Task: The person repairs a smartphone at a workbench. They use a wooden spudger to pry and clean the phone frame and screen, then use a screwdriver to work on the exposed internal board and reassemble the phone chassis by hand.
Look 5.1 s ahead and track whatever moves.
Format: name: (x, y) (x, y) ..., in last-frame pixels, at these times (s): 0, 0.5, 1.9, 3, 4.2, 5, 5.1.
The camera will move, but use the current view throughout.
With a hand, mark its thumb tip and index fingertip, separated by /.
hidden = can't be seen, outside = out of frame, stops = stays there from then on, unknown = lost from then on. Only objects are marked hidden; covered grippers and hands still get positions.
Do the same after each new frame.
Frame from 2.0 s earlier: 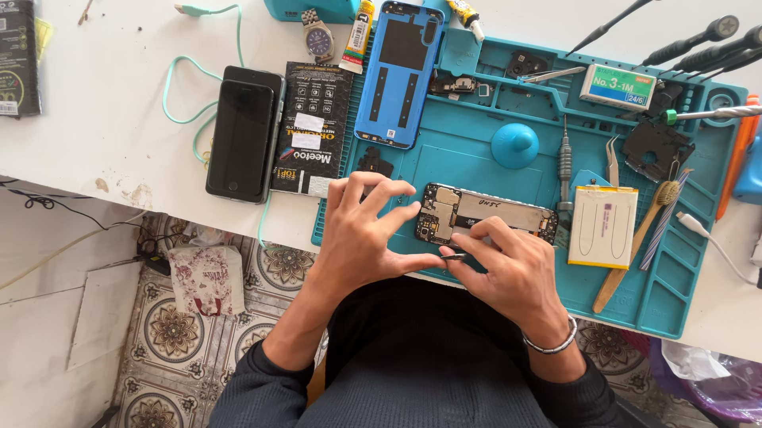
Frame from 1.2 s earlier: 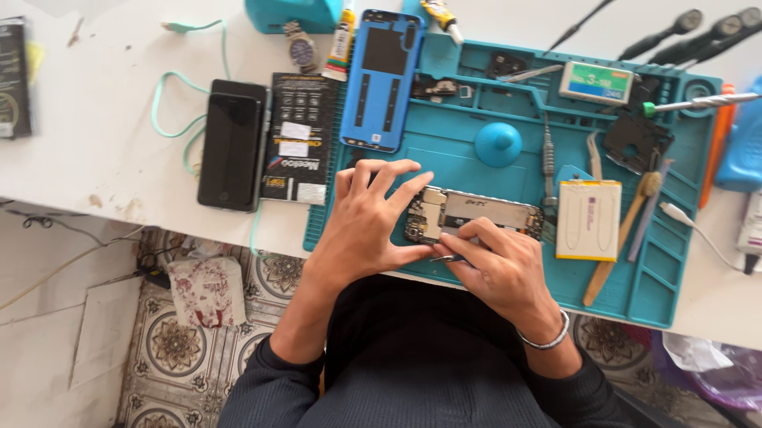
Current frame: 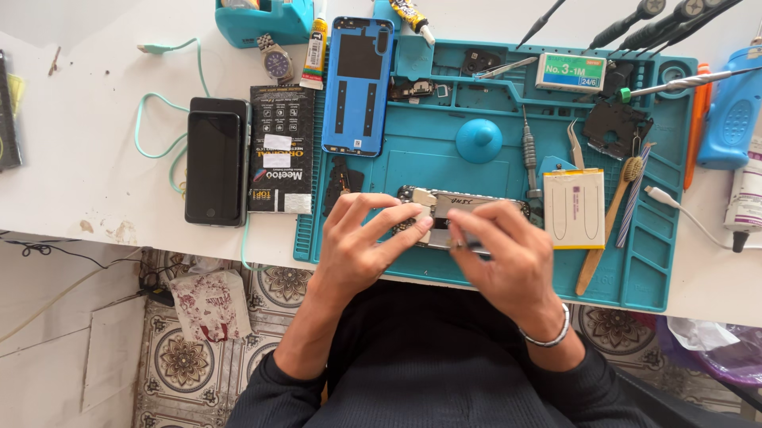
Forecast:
phone motherboard: (417, 213) (431, 207) (414, 195) (416, 143) stops
white and yellow phone battery: (575, 209) (575, 209) (575, 209) (575, 209) (573, 209) (600, 194) (593, 226)
slim dark metal tweezers: (475, 246) (469, 208) (487, 195) (537, 260) (618, 212) (644, 216) (643, 217)
left hand: (411, 236)/(429, 221) (427, 235)/(441, 224) (409, 215)/(422, 202) (397, 172)/(414, 137) (425, 212)/(425, 186) (427, 213)/(422, 186) (425, 214)/(417, 185)
right hand: (454, 232)/(454, 212) (457, 209)/(460, 199) (477, 192)/(478, 184) (494, 228)/(501, 234) (561, 218)/(613, 206) (596, 233)/(618, 182) (618, 229)/(581, 187)

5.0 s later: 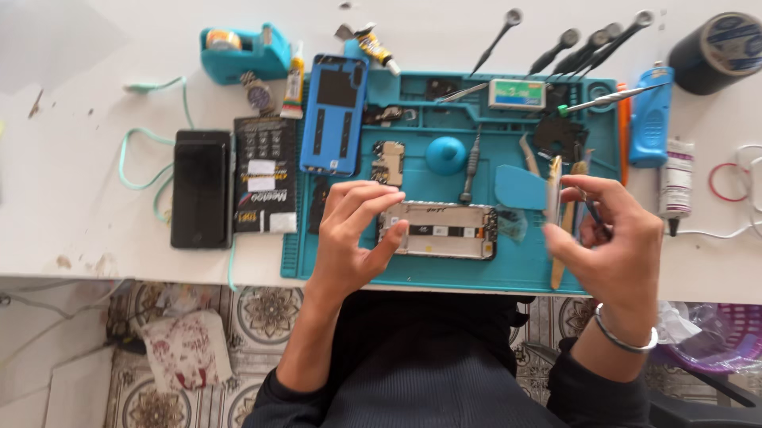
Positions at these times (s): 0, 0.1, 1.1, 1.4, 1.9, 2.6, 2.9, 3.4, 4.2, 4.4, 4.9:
phone chassis with screen: (438, 231) (436, 230) (436, 231) (436, 231) (435, 232) (438, 232) (438, 232) (441, 233) (428, 227) (413, 225) (418, 227)
white and yellow phone battery: (554, 195) (551, 222) (539, 197) (514, 212) (544, 172) (525, 188) stops
wooden toothbrush: (567, 226) (567, 226) (567, 226) (567, 226) (567, 226) (567, 226) (565, 224) (564, 196) (501, 194) (484, 197) (469, 214)
slim dark metal tweezers: (593, 212) (592, 212) (580, 214) (581, 204) (583, 189) (594, 234) (595, 233) hidden hidden hidden hidden
left hand: (405, 221)/(399, 196) (404, 222)/(395, 196) (414, 230)/(401, 229) (420, 247)/(414, 237) (399, 218)/(393, 209) (420, 233)/(395, 198) (438, 263)/(393, 196) (434, 268)/(400, 205) (422, 278)/(403, 208) (416, 240)/(406, 192) (423, 242)/(430, 218)
right hand: (555, 229)/(568, 185) (571, 222)/(538, 191) (540, 188)/(553, 184) (520, 211)/(525, 198) (561, 168)/(568, 171) (559, 241)/(585, 236) (570, 240)/(584, 226) (584, 206)/(586, 205) (483, 213)/(483, 212) (470, 222)/(488, 197) (468, 233)/(467, 207)

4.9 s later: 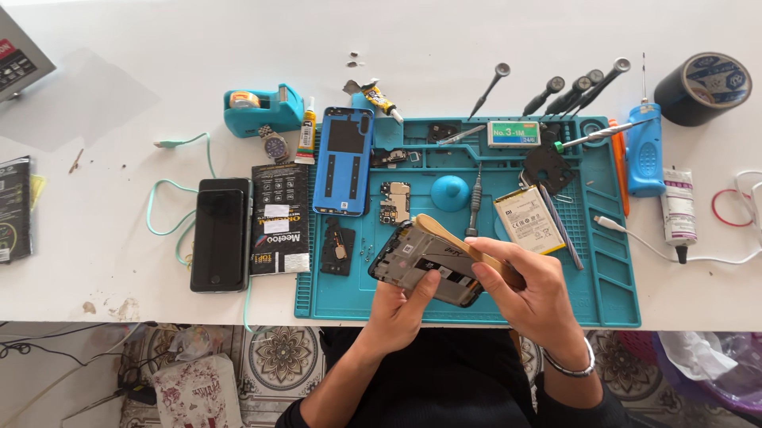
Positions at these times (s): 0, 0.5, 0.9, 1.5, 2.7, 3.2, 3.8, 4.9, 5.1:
phone chassis with screen: (427, 263) (397, 255) (421, 266) (407, 255) (427, 273) (397, 249) (412, 257) (409, 276) (410, 276)
wooden toothbrush: (468, 248) (477, 248) (467, 257) (469, 246) (476, 250) (468, 242) (471, 237) (411, 266) (408, 257)
left hand: (433, 277)/(438, 253) (398, 266)/(375, 229) (422, 276)/(411, 238) (417, 274)/(382, 221) (441, 280)/(439, 254) (401, 261)/(403, 247) (420, 264)/(423, 253) (439, 290)/(432, 274) (439, 281)/(433, 269)
right hand: (477, 267)/(474, 242) (493, 260)/(490, 241) (487, 268)/(483, 244) (497, 244)/(502, 242) (494, 253)/(501, 251) (495, 243)/(502, 243) (500, 243)/(508, 246) (472, 288)/(475, 280) (462, 280)/(474, 274)

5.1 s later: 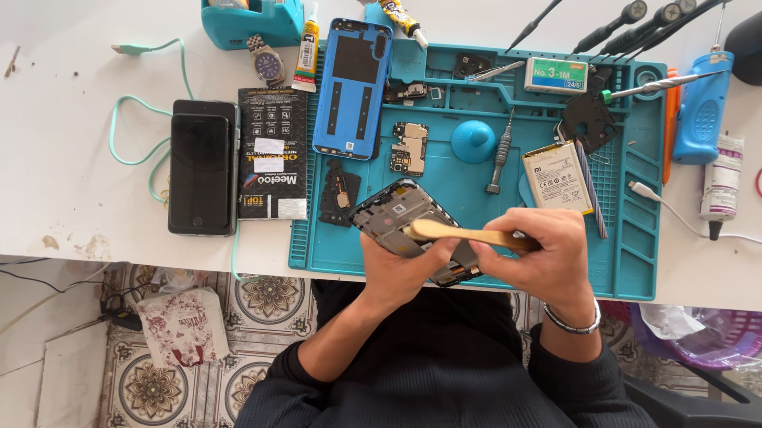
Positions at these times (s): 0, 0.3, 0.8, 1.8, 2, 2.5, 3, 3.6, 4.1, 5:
phone chassis with screen: (421, 233) (428, 232) (430, 230) (385, 187) (387, 202) (403, 220) (384, 229) (415, 239) (396, 226) (369, 224)
wooden toothbrush: (475, 235) (470, 209) (466, 182) (513, 208) (508, 223) (518, 211) (508, 217) (515, 196) (509, 204) (503, 198)
left hand: (452, 240)/(446, 226) (460, 240)/(453, 219) (461, 234)/(457, 218) (405, 209)/(393, 186) (428, 225)/(389, 167) (452, 240)/(411, 176) (442, 256)/(382, 184) (470, 276)/(431, 201) (452, 242)/(402, 182) (422, 216)/(362, 179)
right hand: (476, 240)/(490, 235) (468, 225)/(486, 219) (458, 204)/(482, 211) (519, 214)/(537, 214) (512, 228)/(531, 226) (521, 215)/(538, 216) (510, 224)/(530, 222) (520, 206)/(534, 204) (516, 212)/(526, 212) (505, 215)/(521, 214)

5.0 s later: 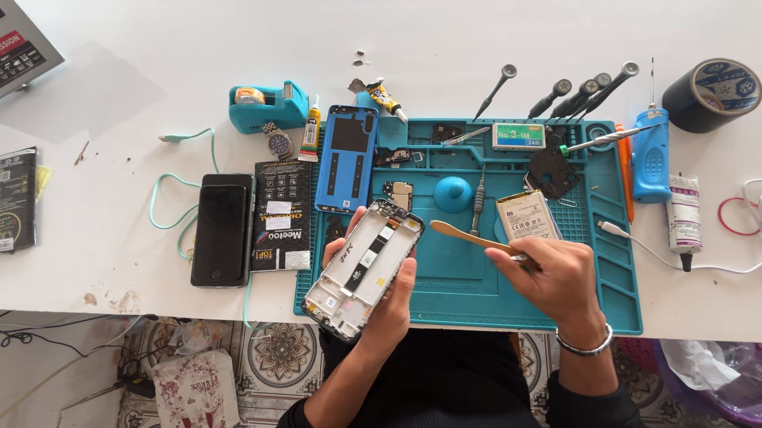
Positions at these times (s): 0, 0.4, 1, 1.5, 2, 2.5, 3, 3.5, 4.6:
phone chassis with screen: (363, 270) (377, 267) (385, 257) (383, 256) (365, 260) (333, 270) (332, 269) (334, 269) (338, 269)
wooden toothbrush: (486, 243) (479, 256) (469, 282) (469, 270) (471, 277) (437, 292) (436, 288) (433, 298) (432, 292)
slim dark metal tweezers: (522, 258) (516, 271) (505, 284) (497, 280) (508, 286) (473, 307) (469, 301) stops
left hand: (411, 261)/(356, 231) (425, 272)/(366, 232) (373, 250)/(390, 221) (331, 258)/(386, 217) (325, 289)/(336, 219) (279, 287)/(334, 226) (280, 286)/(337, 231) (283, 283)/(341, 234) (284, 284)/(346, 229)
right hand: (489, 257)/(504, 257) (482, 267)/(497, 265) (477, 288)/(497, 282) (470, 280)/(491, 277) (476, 282)/(496, 282) (446, 298)/(457, 289) (443, 298)/(453, 288) (438, 306)/(449, 296) (437, 301)/(454, 291)

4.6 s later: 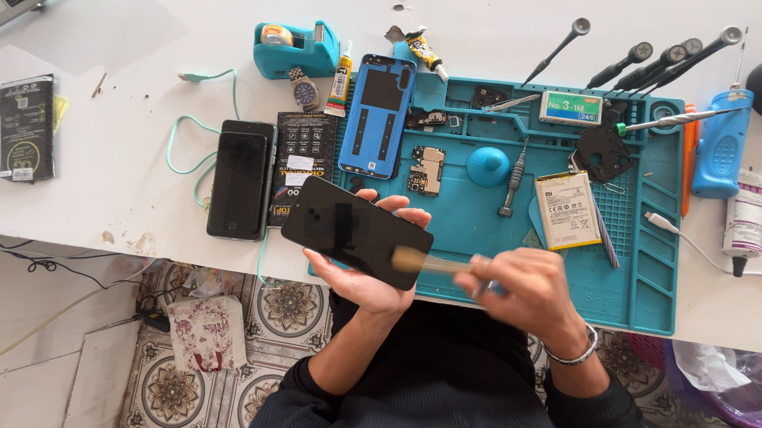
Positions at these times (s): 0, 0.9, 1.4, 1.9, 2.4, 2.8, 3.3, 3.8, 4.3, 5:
phone chassis with screen: (357, 233) (362, 234) (367, 239) (373, 240) (376, 248) (385, 250) (389, 247) (394, 244) (401, 240) (405, 241)
wooden toothbrush: (452, 267) (442, 278) (440, 281) (439, 282) (434, 285) (447, 257) (440, 277) (443, 275) (440, 275) (460, 236)
slim dark metal tweezers: (488, 285) (478, 294) (477, 296) (469, 296) (469, 295) (481, 276) (479, 294) (481, 293) (478, 292) (500, 262)
left hand: (301, 243)/(369, 192) (303, 243)/(374, 196) (301, 252)/(389, 207) (307, 251)/(396, 211) (333, 291)/(399, 217) (401, 299)/(404, 216) (421, 278)/(411, 213) (419, 270)/(420, 206) (436, 270)/(425, 202) (444, 275)/(432, 204)
right hand: (457, 277)/(476, 268) (466, 293)/(459, 274) (459, 293)/(459, 276) (461, 294)/(455, 282) (459, 295)/(453, 285) (466, 270)/(465, 256) (461, 288)/(460, 274) (458, 287)/(461, 273) (460, 289)/(459, 268) (476, 252)/(484, 238)

